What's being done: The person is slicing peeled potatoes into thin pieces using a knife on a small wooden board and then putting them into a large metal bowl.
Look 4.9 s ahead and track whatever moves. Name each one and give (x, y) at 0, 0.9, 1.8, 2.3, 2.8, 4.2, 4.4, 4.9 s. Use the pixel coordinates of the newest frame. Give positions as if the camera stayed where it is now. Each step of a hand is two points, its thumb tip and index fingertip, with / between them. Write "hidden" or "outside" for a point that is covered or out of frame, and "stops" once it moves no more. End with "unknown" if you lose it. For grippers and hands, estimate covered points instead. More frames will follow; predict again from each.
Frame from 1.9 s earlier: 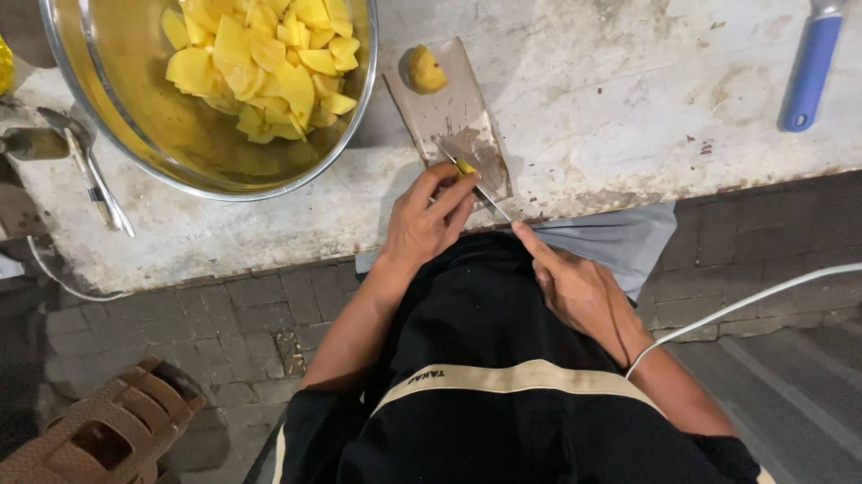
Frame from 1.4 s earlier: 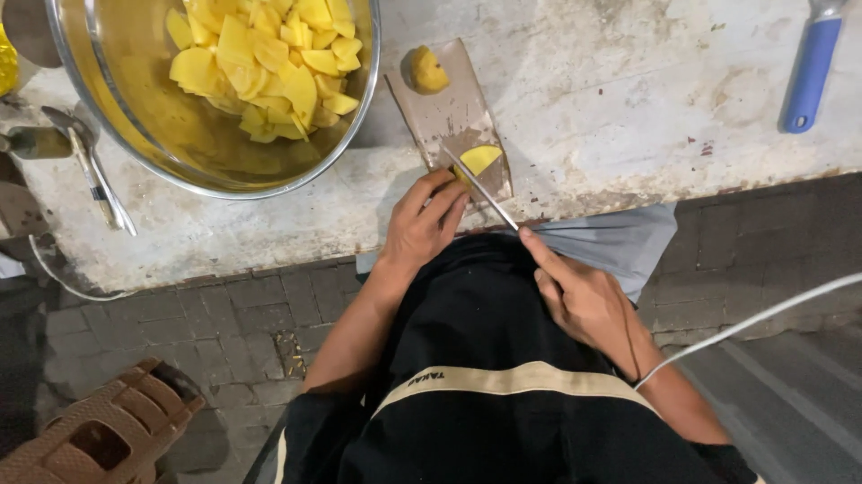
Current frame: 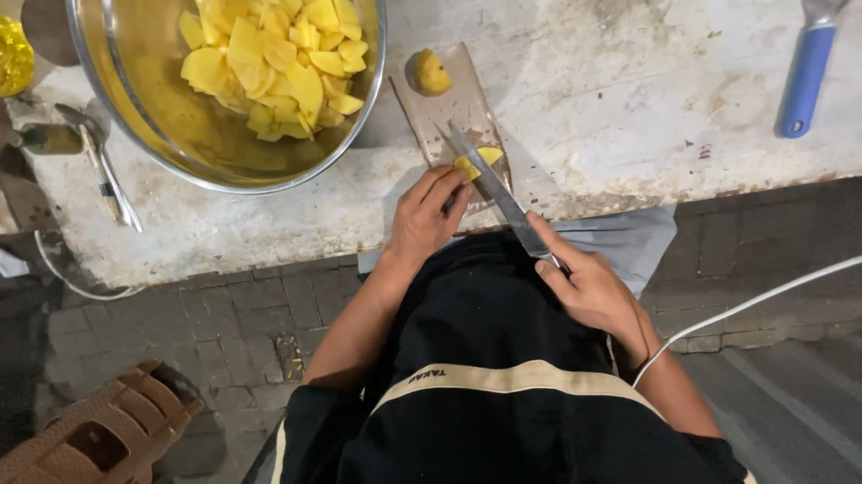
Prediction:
chef's knife with black handle: (515, 215) (540, 216) (548, 209) (557, 189) (554, 201) (503, 217) (503, 216) (512, 215)
peeled potato piece: (469, 165) (484, 164) (490, 161) hidden hidden hidden hidden hidden
peeled potato piece: (435, 75) (435, 75) (435, 75) (435, 75) hidden (469, 186) stops
left hand: (470, 187)/(470, 175) (485, 173)/(485, 147) (489, 174)/(481, 149) (334, 112)/(284, 76) (390, 114)/(399, 69) (479, 190)/(477, 176) (481, 190)/(477, 176) (473, 197)/(471, 181)
right hand: (543, 267)/(528, 213) (559, 270)/(552, 211) (560, 267)/(559, 204) (566, 245)/(580, 186) (563, 255)/(574, 195) (554, 284)/(534, 239) stops

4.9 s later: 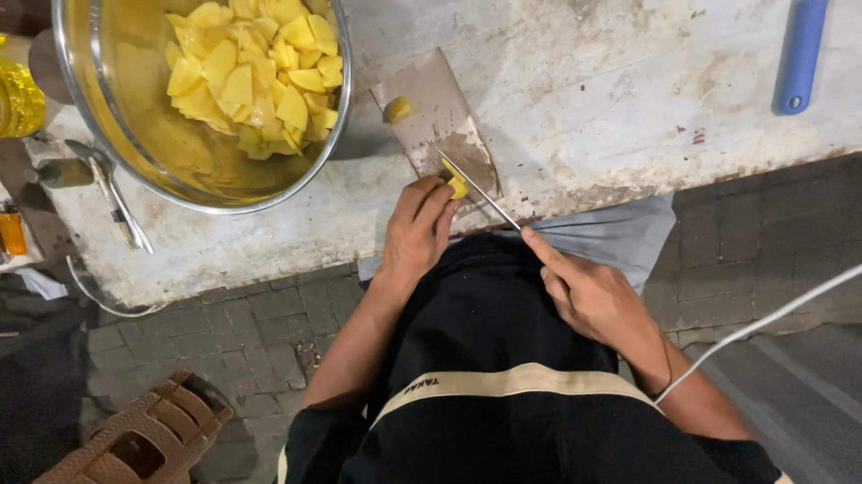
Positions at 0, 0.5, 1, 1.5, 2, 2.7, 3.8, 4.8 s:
chef's knife with black handle: (501, 212) (491, 217) (490, 213) (495, 218) (490, 218) (487, 221) stops
right hand: (551, 277)/(527, 230) (549, 280)/(521, 233) (546, 278)/(517, 230) (548, 281)/(521, 235) (548, 277)/(520, 231) (549, 279)/(517, 228) (546, 281)/(517, 235) (541, 279)/(510, 237)

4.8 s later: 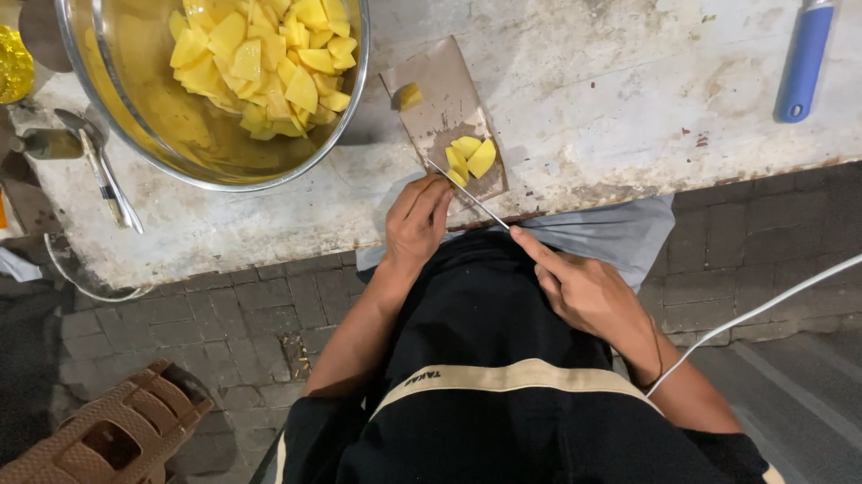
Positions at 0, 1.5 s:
chef's knife with black handle: (490, 214) (531, 195)
peeled potato piece: (454, 175) (474, 159)
left hand: (451, 187)/(452, 180) (460, 172)/(456, 146)
right hand: (545, 273)/(517, 230) (569, 262)/(554, 206)

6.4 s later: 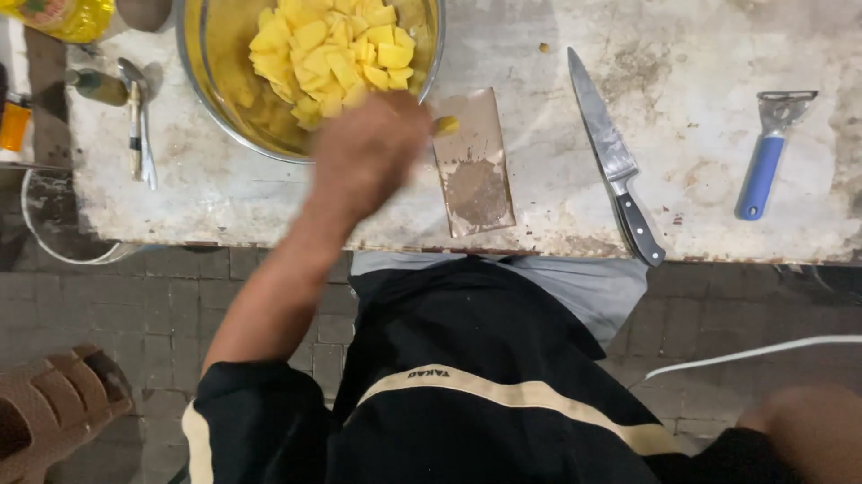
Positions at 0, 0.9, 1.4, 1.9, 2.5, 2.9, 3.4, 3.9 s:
chef's knife with black handle: (614, 161) (615, 151) (528, 204) (526, 201) (531, 208) (523, 213) (521, 209) (521, 216)
peeled potato piece: (444, 125) (481, 185) stops
left hand: (413, 97)/(410, 126) (486, 199)/(487, 186) (491, 194)/(486, 184) (492, 192)/(484, 184) (488, 195)/(483, 185) (485, 195)/(482, 188) (485, 193)/(482, 186) (475, 191)/(478, 188)

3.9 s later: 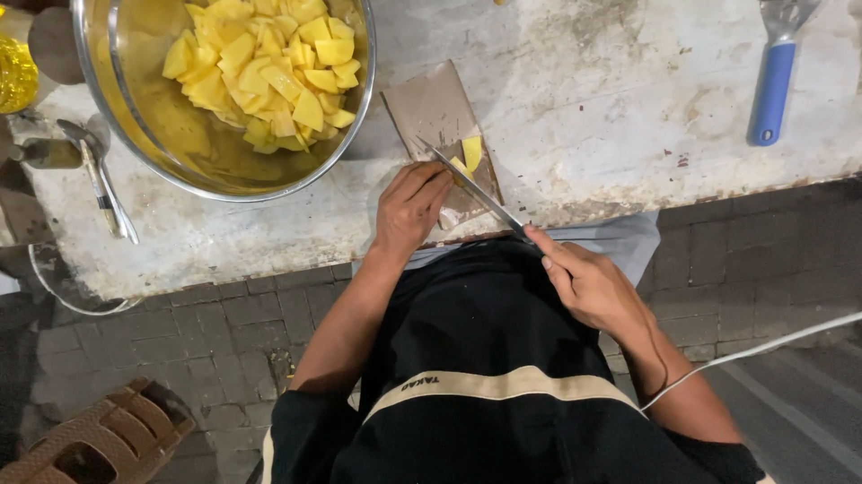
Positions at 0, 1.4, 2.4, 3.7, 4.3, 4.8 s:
chef's knife with black handle: (498, 211) (579, 271) (544, 246) (603, 121) (586, 121) (623, 105)
peeled potato piece: (461, 168) (457, 160) (472, 154) (456, 181) hidden hidden
left hand: (452, 179)/(454, 175) (449, 178)/(474, 167) (463, 178)/(478, 139) (444, 187)/(452, 180) (206, 77)/(184, 38) (143, 145)/(52, 160)
right hand: (551, 261)/(530, 229) (614, 292)/(594, 255) (586, 265)/(565, 237) (639, 171)/(664, 122) (615, 168)/(638, 114) (613, 160)/(636, 110)

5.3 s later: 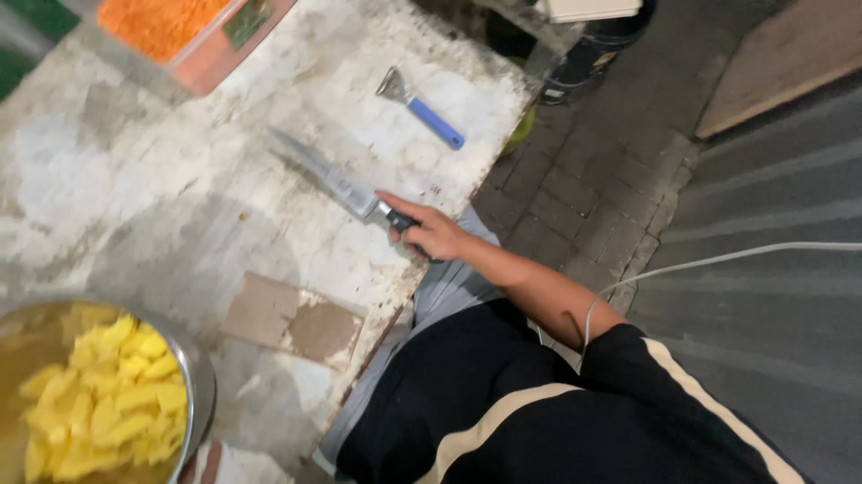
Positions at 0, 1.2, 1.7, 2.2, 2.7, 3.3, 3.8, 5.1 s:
chef's knife with black handle: (358, 200) (360, 205) (354, 205) (358, 200) (353, 203) (355, 199) (331, 184) (270, 161)
large metal bowl of potato slices: (94, 397) (93, 442) (108, 431) (82, 408) (94, 394) (54, 379) (81, 380) outside
left hand: (108, 478)/(108, 446) outside (209, 466)/(171, 471) (164, 479)/(147, 444) (151, 473)/(145, 452) (81, 476)/(124, 442) (159, 462)/(155, 441) outside
right hand: (405, 235)/(380, 196) (401, 237)/(377, 195) (392, 236)/(369, 197) (399, 236)/(379, 196) (396, 236)/(374, 200) (406, 245)/(384, 210) (390, 228)/(353, 199) (299, 175)/(261, 166)

